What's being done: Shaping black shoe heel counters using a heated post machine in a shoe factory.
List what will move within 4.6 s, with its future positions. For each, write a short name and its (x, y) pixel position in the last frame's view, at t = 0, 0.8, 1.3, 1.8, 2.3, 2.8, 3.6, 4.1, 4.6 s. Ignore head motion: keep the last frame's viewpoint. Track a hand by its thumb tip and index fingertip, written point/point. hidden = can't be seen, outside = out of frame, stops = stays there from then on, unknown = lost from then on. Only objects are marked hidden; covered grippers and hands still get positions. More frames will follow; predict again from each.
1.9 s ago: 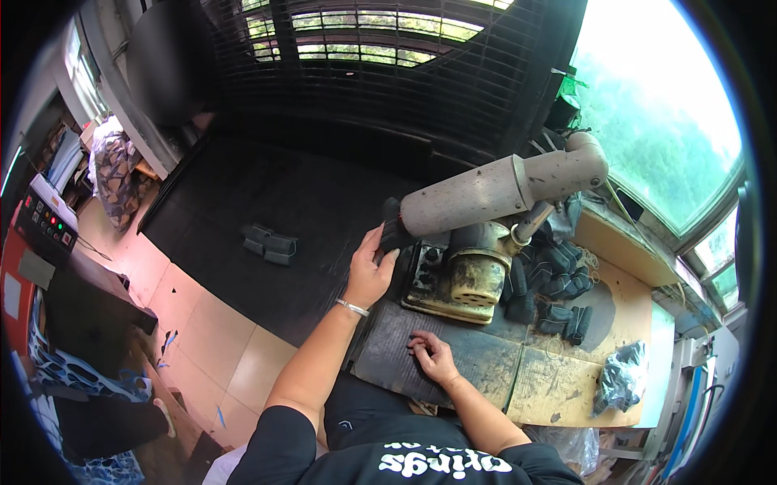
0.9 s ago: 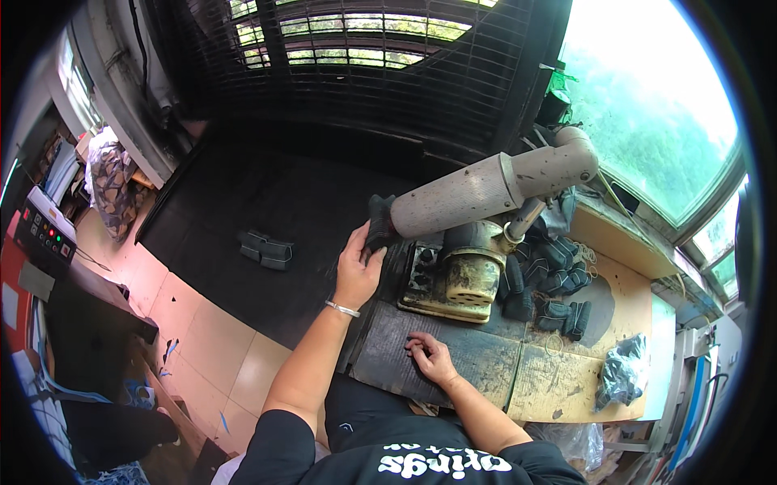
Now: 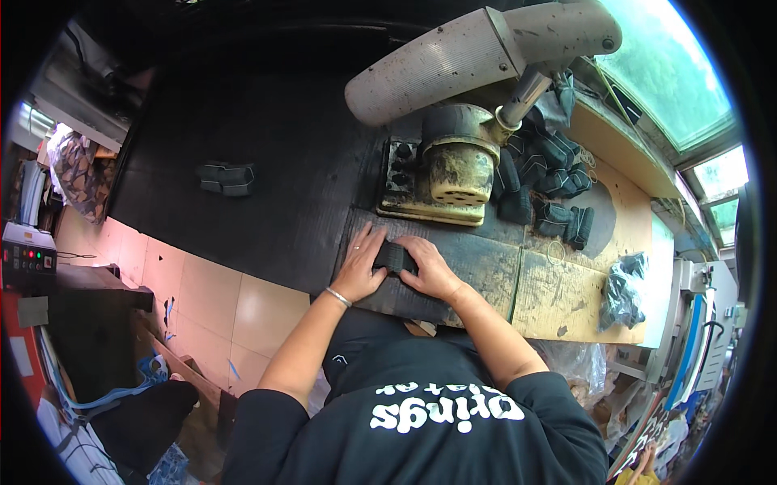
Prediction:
stack of black heel counters: (392, 257) (310, 234) (290, 225) stops
stack of black heel counters: (515, 206) (515, 206) (509, 203) (461, 266) (451, 264) (454, 264) (457, 263) (451, 262) (440, 267)
left hand: (385, 270)/(385, 228) (305, 223)/(297, 220) (299, 235)/(277, 213) (445, 283)/(446, 241) (438, 278)/(442, 239) (451, 281)/(460, 237) (445, 263)/(446, 250) (439, 275)/(439, 254) (419, 274)/(432, 269)
right hand: (403, 271)/(400, 238) (438, 264)/(439, 246) (509, 217)/(531, 178) (467, 279)/(468, 254) (455, 282)/(470, 244) (452, 279)/(465, 246) (462, 278)/(458, 258) (452, 276)/(466, 261) (459, 269)/(448, 263)

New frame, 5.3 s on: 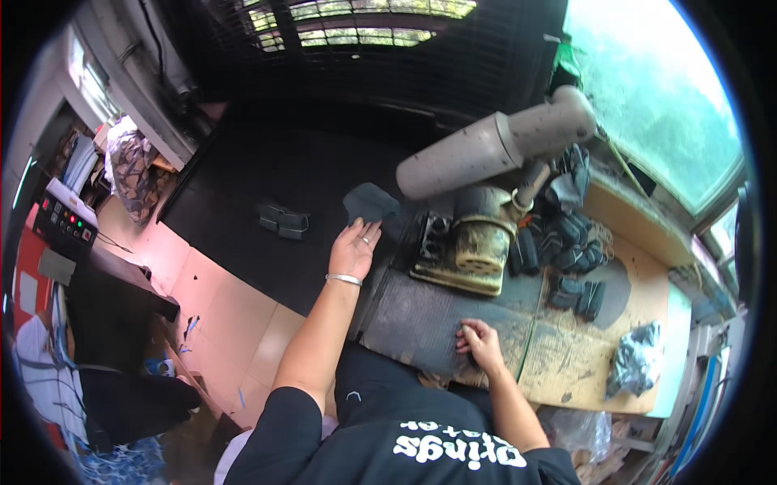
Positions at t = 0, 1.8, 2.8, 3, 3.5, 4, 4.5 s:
stack of black heel counters: (370, 204) (377, 180) (371, 218) (367, 215) (368, 187) (372, 193) (378, 197)
left hand: (358, 223)/(361, 220) (369, 200)/(373, 199) (358, 236)/(366, 231) (352, 234)/(365, 227) (354, 208)/(370, 200) (354, 215)/(369, 206) (359, 219)/(373, 207)
right hand: (465, 328)/(461, 322) (469, 327)/(464, 322) (391, 267)/(397, 226) (371, 259)/(388, 220) (368, 233)/(390, 193) (370, 242)/(390, 200) (381, 247)/(392, 206)

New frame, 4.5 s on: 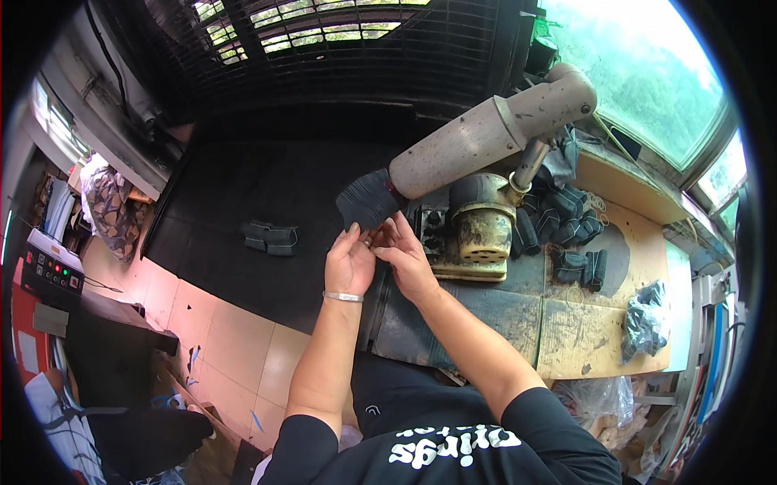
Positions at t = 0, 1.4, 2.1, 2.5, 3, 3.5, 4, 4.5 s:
stack of black heel counters: (369, 200) (379, 205) (367, 186) (381, 199) (385, 210) (368, 177) (380, 190) (389, 208)
left hand: (353, 226)/(364, 212) (356, 226)/(367, 213) (349, 209)/(359, 196) (357, 219)/(369, 207) (362, 226)/(372, 216) (350, 195)/(361, 192) (361, 204)/(367, 205) (365, 220)/(376, 216)
right hand: (380, 252)/(384, 208) (396, 255)/(390, 218) (385, 240)/(383, 200) (394, 254)/(391, 215) (436, 229)/(415, 204) (447, 175)/(417, 168) (455, 190)/(425, 180) (459, 208)/(428, 197)

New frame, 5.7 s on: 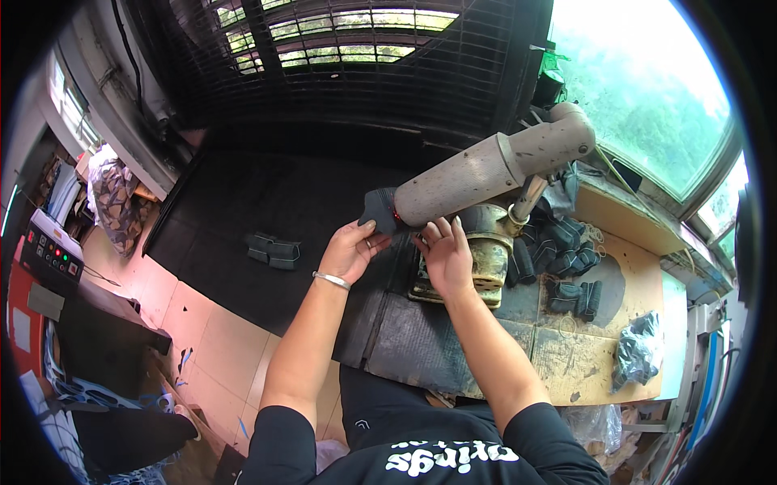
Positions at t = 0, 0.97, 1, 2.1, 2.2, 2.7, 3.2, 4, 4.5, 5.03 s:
stack of black heel counters: (382, 210) (379, 202) (379, 201) (398, 232) (398, 233) (381, 195) (384, 208) (395, 236) (392, 224) (391, 234)
left hand: (370, 222)/(378, 221) (366, 217)/(375, 216) (366, 213)/(374, 212) (378, 241)/(385, 239) (378, 241)/(386, 240) (371, 204)/(379, 206) (377, 217)/(383, 220) (385, 246)/(381, 231) (386, 236)/(380, 213) (384, 248)/(377, 225)
right hand: (458, 220)/(432, 209) (453, 213)/(427, 206) (452, 209)/(427, 202) (465, 246)/(437, 231) (464, 247)/(436, 232) (450, 207)/(427, 199) (457, 224)/(432, 213) (408, 252)/(420, 230) (407, 239)/(411, 215) (408, 249)/(416, 221)

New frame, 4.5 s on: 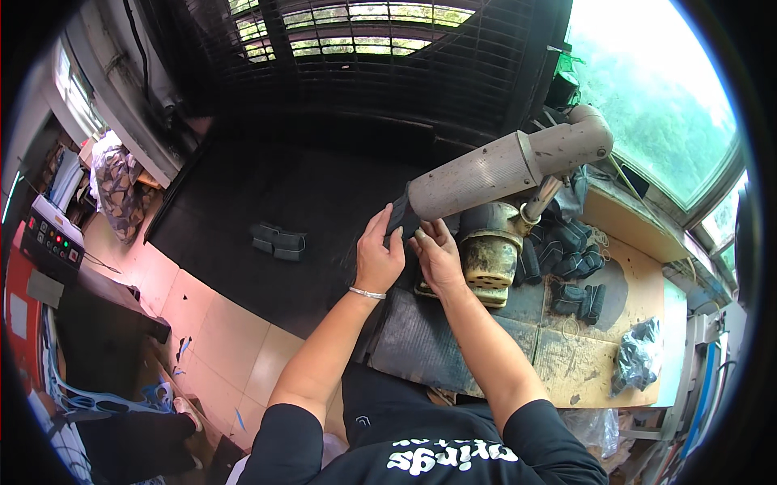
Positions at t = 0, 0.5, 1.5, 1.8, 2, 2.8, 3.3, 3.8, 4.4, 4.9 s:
stack of black heel counters: (403, 218) (402, 228) (403, 243) (400, 242) (397, 239) (425, 315) (442, 327) stops
left hand: (397, 230)/(391, 206) (395, 242)/(389, 218) (395, 264)/(389, 238) (393, 264)/(385, 237) (389, 261)/(380, 235) (410, 319)/(419, 300) (432, 338)/(437, 301) (432, 349)/(440, 311) stops
right hand: (418, 234)/(422, 209) (418, 244)/(427, 216) (419, 262)/(429, 228) (418, 261)/(430, 227) (416, 260)/(428, 224) (445, 325)/(444, 294) (451, 343)/(450, 314) (458, 354)/(458, 320) (451, 349)/(460, 315) (452, 348)/(462, 312)

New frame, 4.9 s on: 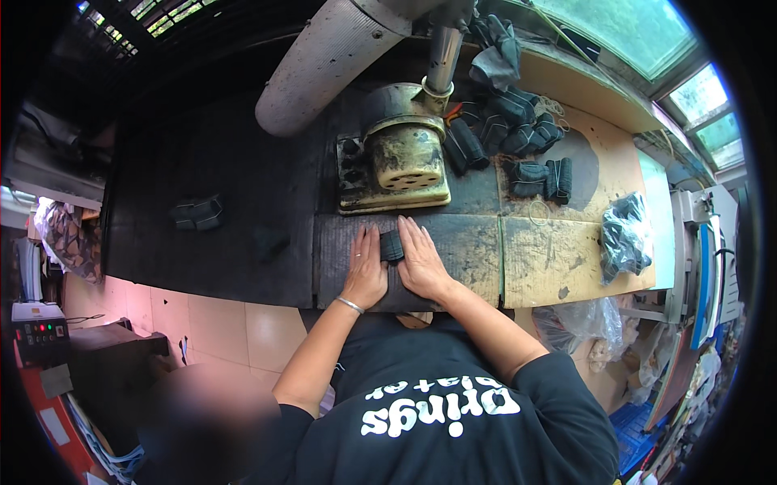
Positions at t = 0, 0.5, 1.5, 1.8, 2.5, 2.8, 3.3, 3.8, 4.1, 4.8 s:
stack of black heel counters: (391, 246) (385, 238) (385, 246) (382, 240) (282, 136) (281, 116) (273, 120) (261, 127) (260, 136) (281, 121)
left hand: (383, 265)/(374, 228) (381, 260)/(367, 224) (374, 276)/(364, 244) (372, 271)/(367, 241) (298, 163)/(275, 141) (304, 145)/(276, 121) (295, 153)/(265, 129) (283, 162)/(251, 139) (279, 172)/(247, 148) (301, 154)/(275, 130)
right hand: (405, 262)/(404, 220) (399, 254)/(406, 212) (402, 257)/(406, 218) (397, 248)/(406, 211) (406, 257)/(403, 229) unknown

